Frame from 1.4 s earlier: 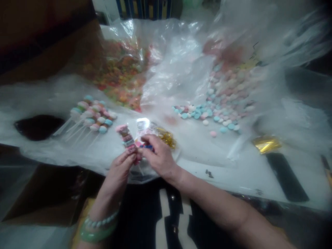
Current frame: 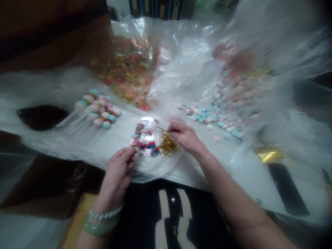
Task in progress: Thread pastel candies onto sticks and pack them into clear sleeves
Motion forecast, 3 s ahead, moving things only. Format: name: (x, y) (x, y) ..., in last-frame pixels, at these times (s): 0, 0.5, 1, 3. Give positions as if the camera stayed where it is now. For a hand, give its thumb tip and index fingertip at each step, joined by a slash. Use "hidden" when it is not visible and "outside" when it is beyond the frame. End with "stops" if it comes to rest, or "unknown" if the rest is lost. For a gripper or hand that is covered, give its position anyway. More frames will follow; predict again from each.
candy skewer in printed clear sleeve: (137, 136) (147, 136) (151, 141) hidden
gold twist tie: (162, 129) (144, 149) (145, 155) hidden
left hand: (137, 147)/(135, 152) (147, 148)/(143, 155) (145, 149)/(143, 158) (52, 180)/(49, 178)
right hand: (168, 133)/(164, 135) (150, 153)/(143, 154) (144, 155)/(143, 147) (150, 135)/(146, 135)

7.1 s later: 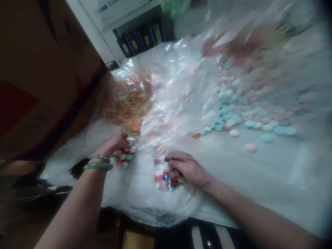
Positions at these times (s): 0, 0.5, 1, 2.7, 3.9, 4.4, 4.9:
pastel candy skewer: hidden (140, 174) (141, 184) (146, 193) (140, 181) (149, 177) (151, 187)
printed clear sleeve: hidden (127, 180) (131, 195) (138, 201) (135, 187) (141, 185) (135, 185)
right hand: (169, 163)/(166, 165) (163, 186)/(152, 186) (160, 198)/(151, 193) (151, 198)/(154, 199) (148, 196)/(149, 194) (161, 192)/(160, 192) (173, 195)/(163, 196)

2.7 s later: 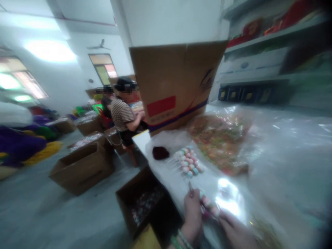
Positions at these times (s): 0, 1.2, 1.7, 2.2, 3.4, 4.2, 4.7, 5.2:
pastel candy skewer: (210, 206) (217, 192) (229, 196) (228, 205) (229, 208) (231, 209) (234, 205) (229, 209)
printed clear sleeve: (199, 204) (207, 192) (204, 195) (201, 190) (205, 193) (206, 192) (203, 188) (205, 190)
left hand: (200, 185)/(198, 194) (220, 194)/(214, 191) (197, 186)/(198, 186) (195, 182)/(196, 183) (203, 187)/(204, 187) (206, 187)/(209, 191) (202, 184)/(202, 187) (205, 188)/(205, 188)
right hand: (216, 213)/(212, 218) (226, 209)/(224, 208) (239, 218)/(235, 217) (255, 234)/(240, 224) (251, 230)/(244, 230) (247, 231)/(245, 231) (251, 231)/(249, 230) (252, 231)/(245, 228)

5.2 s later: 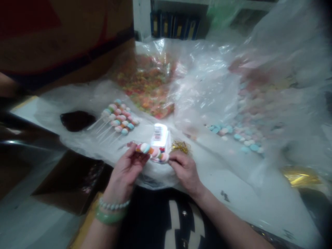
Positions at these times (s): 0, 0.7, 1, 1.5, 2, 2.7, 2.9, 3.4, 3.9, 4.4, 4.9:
pastel candy skewer: (156, 153) (157, 153) (157, 153) (157, 154) (155, 156) (152, 155) (151, 156) (151, 158) (151, 159) (153, 158) (155, 158)
printed clear sleeve: (135, 147) (138, 145) (141, 144) (140, 146) (142, 147) (138, 147) (137, 148) (137, 150) (137, 151) (140, 149) (141, 150)
left hand: (136, 145)/(134, 146) (143, 145)/(142, 144) (147, 145)/(146, 147) (147, 146)/(148, 150) (146, 146)/(149, 148) (140, 144)/(142, 142) (140, 144)/(142, 143) (140, 146)/(143, 147) (141, 147)/(143, 148) (144, 148)/(147, 149) (144, 148)/(148, 153)
right hand: (170, 160)/(165, 162) (173, 160)/(167, 161) (172, 162)/(164, 162) (173, 161)/(165, 162) (165, 167)/(165, 168) (167, 165)/(162, 166) (166, 168)/(164, 171) (165, 173)/(165, 171) (163, 171)/(162, 175) (165, 169)/(162, 172) (166, 171)/(169, 169)

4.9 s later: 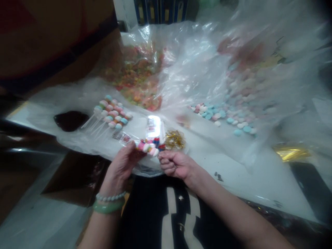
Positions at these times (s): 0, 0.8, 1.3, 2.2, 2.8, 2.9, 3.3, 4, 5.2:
pastel candy skewer: (148, 148) (145, 149) (146, 148) (148, 147) (143, 145) (142, 144) (141, 145) (143, 144) (129, 154)
printed clear sleeve: (133, 142) (131, 140) (132, 139) (135, 141) (134, 140) (134, 139) (134, 139) (138, 141) (127, 153)
left hand: (137, 140)/(141, 145) (135, 139)/(136, 137) (138, 139)/(140, 139) (139, 141)/(135, 141) (142, 140)/(140, 140) (142, 140)/(141, 140) (142, 139)/(142, 139) (146, 141)/(145, 141) (142, 155)/(147, 152)
right hand: (159, 159)/(162, 157) (156, 157)/(153, 161) (158, 156)/(157, 162) (159, 156)/(158, 159) (159, 154)/(154, 154) (158, 155)/(155, 157) (155, 156)/(155, 159) (158, 153)/(155, 153) (136, 156)/(141, 165)

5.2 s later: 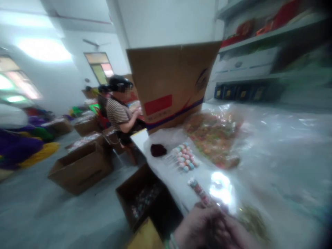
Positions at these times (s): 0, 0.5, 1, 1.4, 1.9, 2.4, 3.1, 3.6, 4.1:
pastel candy skewer: (203, 196) (221, 201) (206, 188) (213, 188) (233, 195) (227, 193) (222, 190) (233, 201) (249, 235)
printed clear sleeve: (201, 194) (221, 201) (206, 188) (213, 188) (233, 195) (227, 193) (222, 190) (233, 201) (251, 235)
gold twist tie: hidden hidden hidden (263, 192) (228, 209) (227, 215) (225, 208) (227, 213) hidden
left hand: (220, 206)/(220, 206) (219, 215)/(217, 226) (204, 196)/(201, 201) (213, 199)/(208, 203) (235, 208)/(224, 213) (231, 205)/(222, 210) (225, 205)/(217, 208) (234, 212)/(225, 217) (232, 229)/(221, 236)
right hand: (210, 203)/(211, 216) (214, 202)/(217, 196) (268, 210)/(258, 208) (273, 206)/(264, 202) (228, 210)/(228, 218) (230, 217)/(231, 219) (232, 218)/(231, 220) (231, 217)/(231, 219) (235, 225)/(229, 237)

